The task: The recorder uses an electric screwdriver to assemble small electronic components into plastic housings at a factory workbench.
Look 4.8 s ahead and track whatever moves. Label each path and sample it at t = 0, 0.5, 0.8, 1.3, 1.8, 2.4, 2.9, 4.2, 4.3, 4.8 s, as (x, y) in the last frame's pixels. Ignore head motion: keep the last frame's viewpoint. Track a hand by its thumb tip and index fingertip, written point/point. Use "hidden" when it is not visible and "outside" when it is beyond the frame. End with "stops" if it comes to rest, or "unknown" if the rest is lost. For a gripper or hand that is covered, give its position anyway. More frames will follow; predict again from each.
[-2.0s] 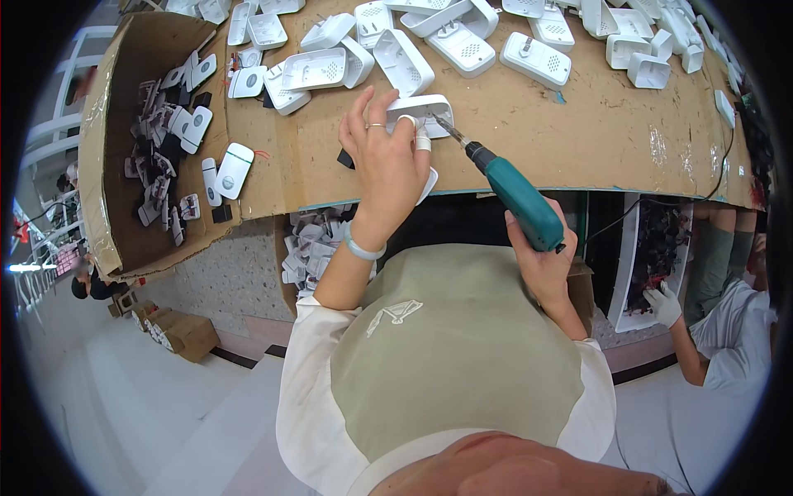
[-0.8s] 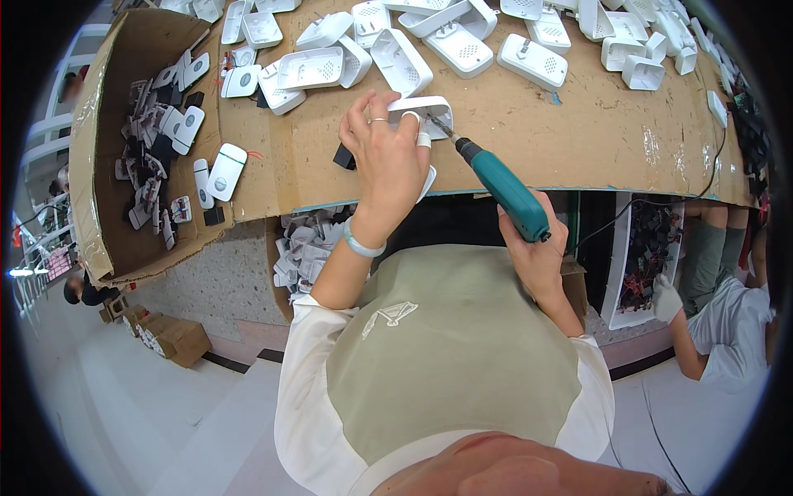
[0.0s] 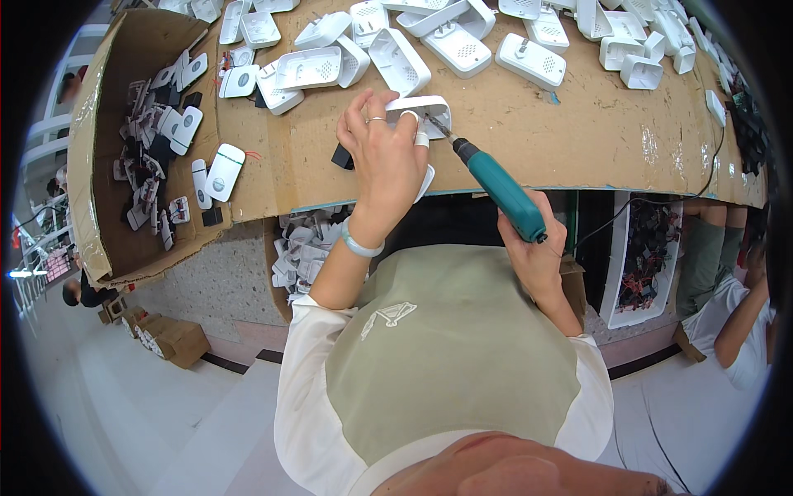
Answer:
teal soldering gun: (502, 191) (511, 198) (519, 203) (531, 207) (524, 201) (507, 188) (504, 188) (518, 200) (539, 205) (548, 204)
white wired cover with black module: (425, 179) (425, 179) (425, 179) (421, 176) (423, 171) (431, 156) stops
left hand: (415, 133)/(408, 130) (415, 134)/(408, 130) (414, 134)/(406, 129) (416, 159)/(405, 144) (414, 151)/(414, 139) (419, 130)/(412, 126) (418, 131)/(410, 125) (416, 133)/(413, 122) (416, 133)/(412, 122) (410, 131)/(405, 121)
right hand: (500, 217)/(514, 194) (506, 223)/(518, 200) (511, 222)/(523, 203) (516, 226)/(526, 206) (512, 219)/(523, 201) (502, 208)/(513, 190) (500, 208)/(510, 190) (506, 219)/(522, 199) (520, 220)/(534, 204) (523, 218)/(536, 205)

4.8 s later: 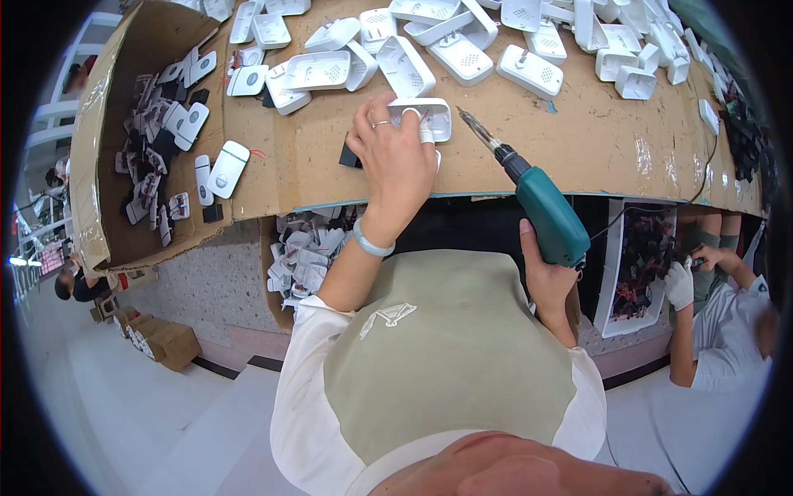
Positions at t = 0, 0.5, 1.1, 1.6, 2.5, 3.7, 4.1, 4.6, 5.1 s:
teal soldering gun: (546, 211) (563, 194) (554, 168) (615, 136) (591, 157) (558, 156) (548, 179) (487, 194) (463, 187)
white plastic housing: (418, 119) (325, 251) hidden hidden hidden hidden hidden hidden hidden
white wired cover with black module: (436, 159) (351, 255) hidden hidden hidden hidden hidden hidden hidden
white plastic housing: (317, 71) (317, 71) (317, 71) (385, 117) (382, 130) stops
white wired cover with black module: (228, 169) (228, 169) (228, 169) (228, 169) (232, 163) (275, 135) (271, 147) (301, 178) (302, 178)
left hand: (416, 137)/(412, 126) (323, 256)/(324, 233) (314, 213)/(305, 210) (418, 144)/(411, 142) (258, 161)/(232, 160) (284, 131)/(282, 122) (296, 160)/(297, 145) (372, 160)/(365, 156) (373, 154)/(363, 151)
right hand: (522, 224)/(535, 211) (530, 207)/(539, 201) (521, 184)/(529, 173) (574, 154)/(585, 139) (555, 172)/(565, 157) (530, 176)/(537, 163) (516, 200)/(526, 188) (478, 212)/(486, 194) (464, 206)/(469, 185)

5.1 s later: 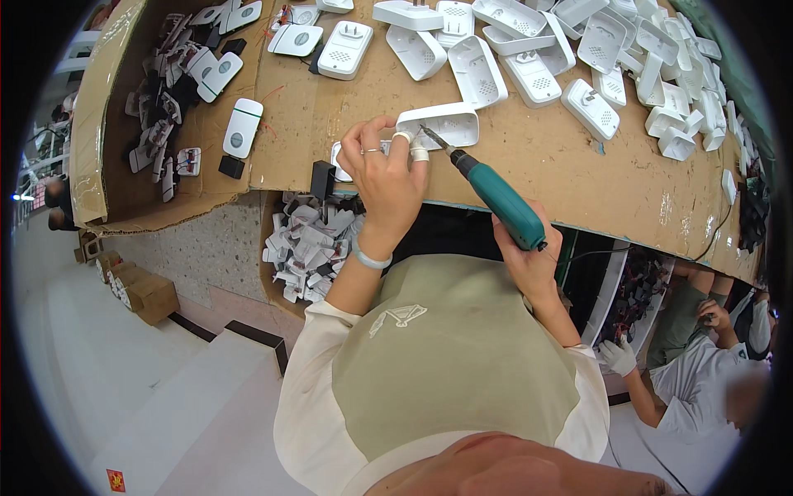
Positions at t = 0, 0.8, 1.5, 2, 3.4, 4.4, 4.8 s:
teal soldering gun: (502, 202) (503, 202) (509, 210) (521, 219) (504, 199) (503, 199) (537, 215)
white wired cover with black module: (342, 161) (342, 161) (342, 162) (344, 157) (357, 149) stops
right hand: (498, 220)/(508, 202) (499, 222)/(510, 205) (502, 231)/(513, 210) (510, 236)/(522, 220) (502, 218)/(513, 199) (502, 222)/(516, 198) (521, 231)/(532, 216)

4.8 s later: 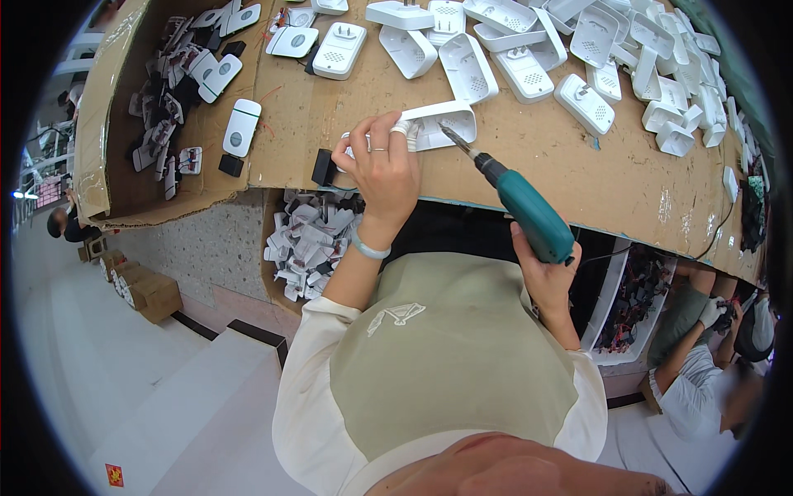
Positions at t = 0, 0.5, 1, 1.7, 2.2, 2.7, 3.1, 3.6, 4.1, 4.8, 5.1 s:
teal soldering gun: (530, 211) (586, 225) (582, 205) (611, 208) (607, 203) (600, 194) (596, 205) (598, 211) (580, 206) (530, 213) (537, 216)
white plastic housing: (437, 126) (420, 158) hidden hidden hidden hidden hidden hidden hidden hidden hidden
white wired cover with black module: (349, 146) (341, 171) hidden hidden hidden hidden hidden hidden hidden hidden hidden
white plastic housing: (339, 50) (339, 50) (339, 50) (430, 128) (414, 104) (414, 104) (414, 104) (414, 104) (414, 104) (417, 102) (431, 107)
white wired cover with black module: (297, 17) (297, 17) (297, 17) (297, 17) (301, 19) (331, 66) (333, 66) (321, 45) (335, 102) (350, 138) (363, 136)
white wired cover with black module: (292, 41) (292, 41) (292, 41) (292, 41) (292, 41) (292, 41) (292, 41) (292, 41) (289, 119) (335, 168) (339, 158)
left hand: (401, 141)/(399, 137) (394, 170)/(386, 164) (322, 266)/(315, 259) (411, 117)/(403, 115) (296, 23)/(267, 25) (312, 58)/(300, 46) (298, 44)/(271, 56) (285, 18)/(292, 15) (375, 102)/(380, 90) (417, 135)/(419, 121) (435, 142)/(433, 133)
right hand: (514, 228)/(525, 212) (548, 231)/(559, 226) (547, 215)/(559, 201) (577, 214)/(587, 208) (571, 209)/(584, 199) (565, 200)/(572, 196) (559, 208)/(568, 203) (561, 216)/(572, 209) (543, 216)/(555, 207) (513, 227)/(526, 212) (515, 225)/(532, 210)

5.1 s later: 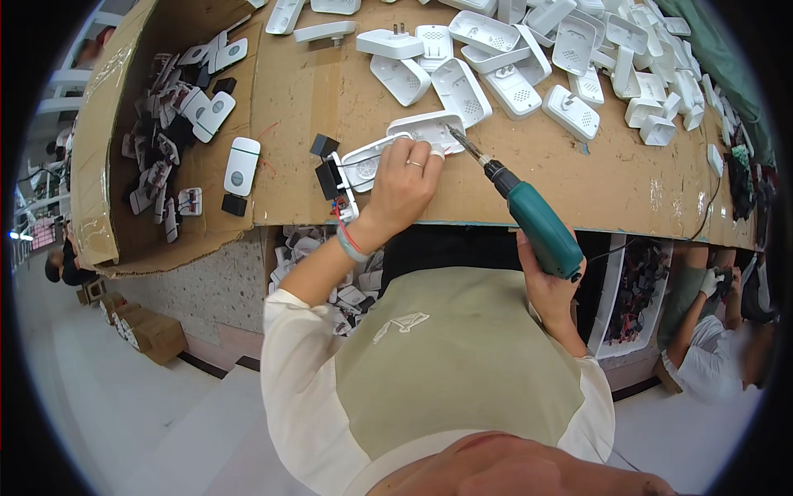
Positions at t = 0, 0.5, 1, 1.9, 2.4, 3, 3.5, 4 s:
teal soldering gun: (539, 224) (530, 226) (515, 216) (513, 215) (510, 215) (543, 231) (550, 240) (553, 251)
white plastic housing: (428, 131) (429, 124) (443, 133) (443, 134) (443, 134) (441, 134) (434, 138) (436, 138)
white wired cover with black module: (364, 165) (363, 158) (364, 167) (365, 166) (364, 167) (364, 166) (398, 162) (411, 174)
left hand: (435, 165)/(432, 156) (424, 161)/(426, 150) (425, 154)/(426, 144) (428, 151)/(425, 151) (428, 151)/(425, 149) (427, 151)/(426, 148) (430, 181)/(435, 167) (415, 160)/(425, 138)
right hand: (519, 236)/(534, 220) (515, 238)/(528, 222) (509, 236)/(520, 218) (508, 238)/(521, 219) (507, 238)/(521, 218) (524, 242)/(538, 226) (529, 248)/(543, 232) (528, 257)/(544, 240)

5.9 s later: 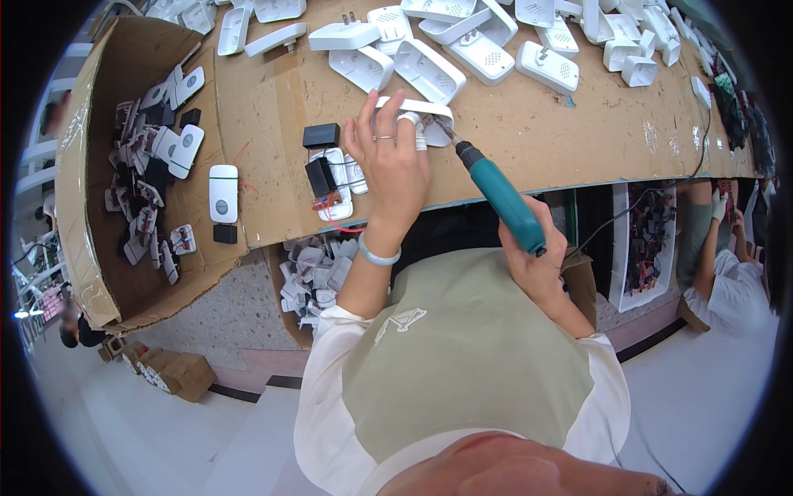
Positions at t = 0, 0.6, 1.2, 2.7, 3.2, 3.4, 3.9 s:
teal soldering gun: (503, 201) (496, 204) (505, 212) (594, 180) (626, 180) (635, 188) (603, 177)
white plastic housing: (429, 71) (429, 71) (429, 71) (429, 71) (416, 60) (442, 75) (443, 128)
left hand: (411, 135)/(410, 128) (411, 135)/(411, 127) (407, 139)/(410, 127) (318, 297)/(308, 294) (469, 83)/(442, 70) (452, 114)/(449, 109) (438, 169)/(437, 162)
right hand: (502, 224)/(514, 200) (503, 230)/(512, 201) (510, 229)/(519, 206) (566, 188)/(574, 184) (592, 187)/(598, 179) (604, 193)/(613, 181) (571, 185)/(581, 178)

